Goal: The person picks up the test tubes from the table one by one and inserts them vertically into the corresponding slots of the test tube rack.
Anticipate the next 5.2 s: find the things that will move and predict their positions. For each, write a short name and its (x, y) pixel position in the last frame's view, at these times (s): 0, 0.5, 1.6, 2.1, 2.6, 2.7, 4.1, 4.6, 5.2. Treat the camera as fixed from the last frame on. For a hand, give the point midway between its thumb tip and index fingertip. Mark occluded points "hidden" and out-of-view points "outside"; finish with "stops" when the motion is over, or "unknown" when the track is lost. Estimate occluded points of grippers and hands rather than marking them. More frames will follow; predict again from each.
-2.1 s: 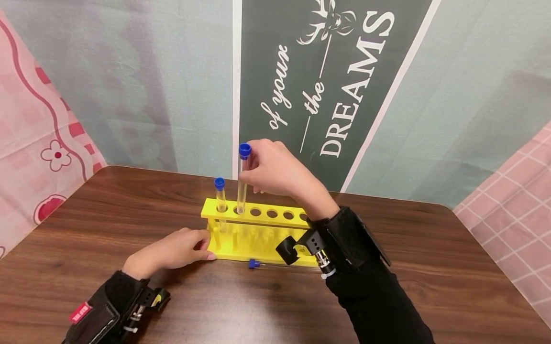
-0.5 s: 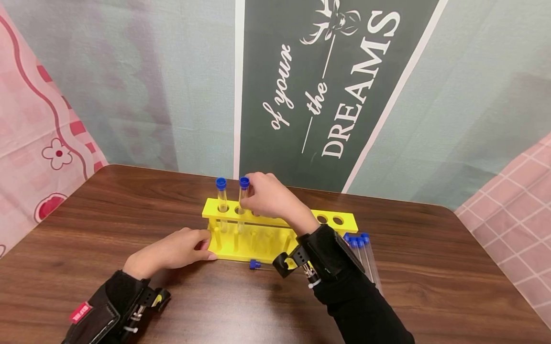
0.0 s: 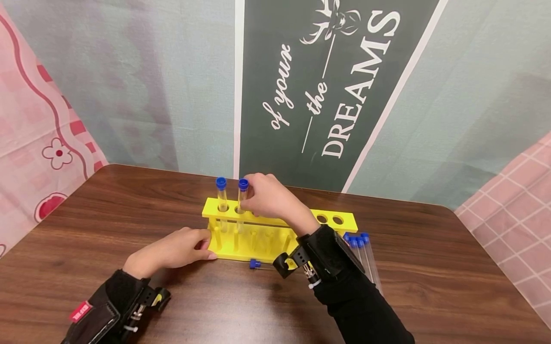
right hand: (246, 203) (247, 206) (270, 225) (278, 240) (285, 252) (285, 254) (283, 270) stops

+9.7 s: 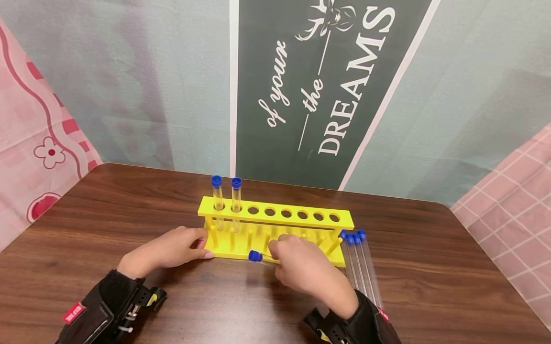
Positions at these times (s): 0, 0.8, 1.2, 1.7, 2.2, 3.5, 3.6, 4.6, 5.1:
clear test tube with blue cap: (275, 261) (278, 259) (279, 257) (281, 256) (285, 254) (286, 247) (286, 247) (284, 245) (280, 243)
right hand: (284, 268) (284, 265) (284, 263) (286, 261) (291, 258) (293, 248) (293, 248) (288, 247) (288, 244)

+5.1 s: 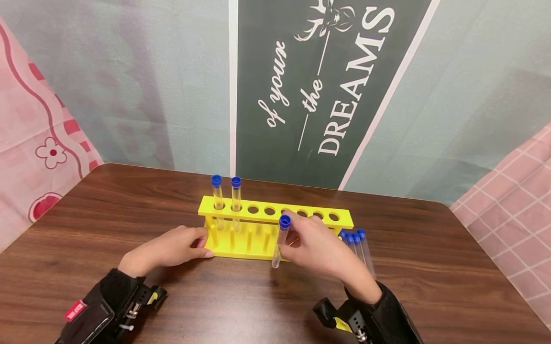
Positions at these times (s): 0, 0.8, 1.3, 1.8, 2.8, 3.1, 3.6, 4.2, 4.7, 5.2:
clear test tube with blue cap: (280, 243) (273, 237) (268, 226) (267, 216) (263, 194) (262, 189) (263, 177) (262, 178) (261, 182) (256, 194)
right hand: (288, 243) (280, 237) (274, 227) (272, 216) (267, 192) (266, 184) (268, 173) (266, 173) (263, 179) (260, 192)

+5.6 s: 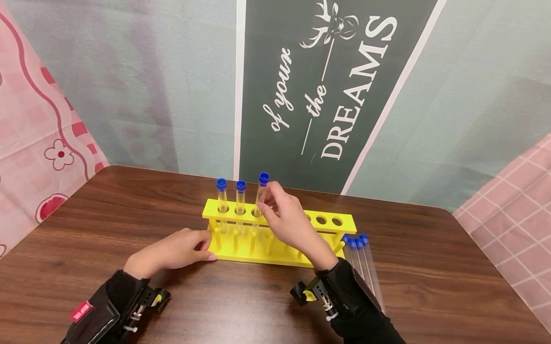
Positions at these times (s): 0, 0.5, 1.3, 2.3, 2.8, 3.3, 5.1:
right hand: (263, 205) (262, 207) (261, 210) (263, 211) (268, 214) (277, 224) (348, 232)

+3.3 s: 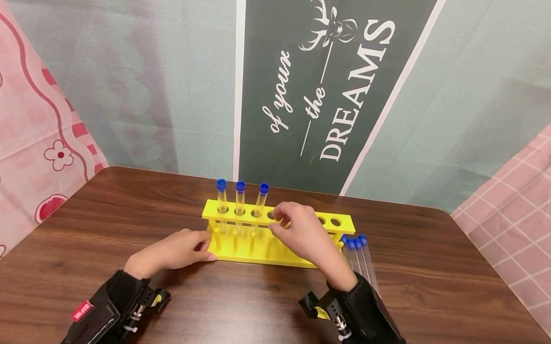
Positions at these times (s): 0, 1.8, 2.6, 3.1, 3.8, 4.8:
right hand: (276, 225) (346, 234) (374, 238) (377, 249) (376, 257) (376, 261)

